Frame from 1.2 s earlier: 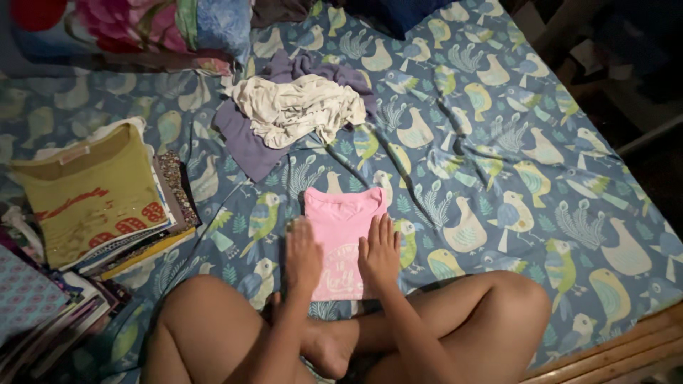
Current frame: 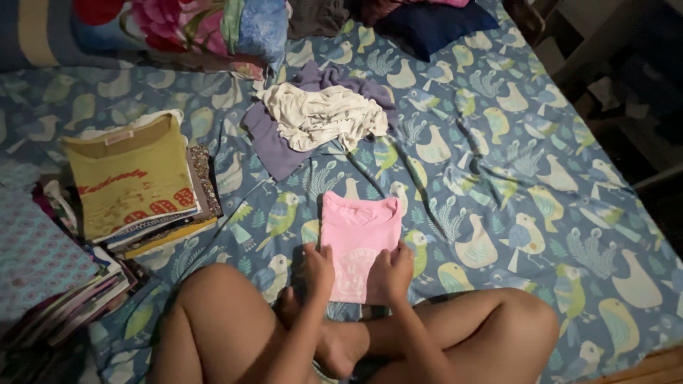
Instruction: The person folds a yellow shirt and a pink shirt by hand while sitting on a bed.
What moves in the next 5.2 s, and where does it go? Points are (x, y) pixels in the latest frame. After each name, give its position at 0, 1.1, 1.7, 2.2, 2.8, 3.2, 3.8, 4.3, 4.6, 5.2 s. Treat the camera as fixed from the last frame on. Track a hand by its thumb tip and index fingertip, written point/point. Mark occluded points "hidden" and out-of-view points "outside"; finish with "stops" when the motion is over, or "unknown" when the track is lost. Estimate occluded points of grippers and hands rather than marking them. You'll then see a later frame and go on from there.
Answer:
pink printed shirt: (360, 250) (270, 282) (126, 139) (147, 168) (141, 174) stops
left hand: (330, 245)/(316, 243) (220, 273)/(221, 262) (69, 148)/(62, 135) (100, 178)/(96, 171) (108, 151)/(92, 132) (123, 166)/(107, 145) (121, 167)/(104, 147) (134, 162)/(116, 144) (249, 163)/(251, 150) (306, 173)/(307, 156)
right hand: (386, 252)/(399, 240) (296, 253)/(293, 251) (163, 125)/(165, 113) (178, 156)/(182, 149) (124, 152)/(120, 128) (124, 164)/(119, 139) (130, 174)/(125, 145) (265, 224)/(264, 199) (351, 220)/(355, 200) (353, 217)/(355, 196)

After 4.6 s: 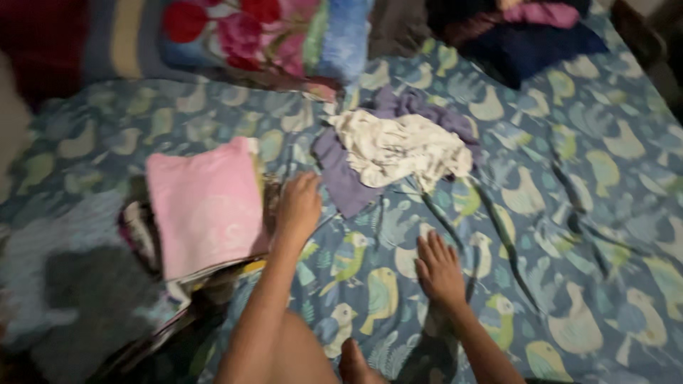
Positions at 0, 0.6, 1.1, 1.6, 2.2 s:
white shirt with black lettering: (401, 148) (401, 148) (406, 147) (412, 203) (418, 276)
left hand: (315, 196)/(317, 181) (369, 200)/(371, 181) (358, 197)/(357, 189) (367, 292)/(368, 279) (426, 366)/(419, 336)
right hand: (417, 261)/(423, 239) (422, 260)/(426, 236) (427, 262)/(429, 238) (416, 268)/(445, 242) (465, 300)/(463, 281)

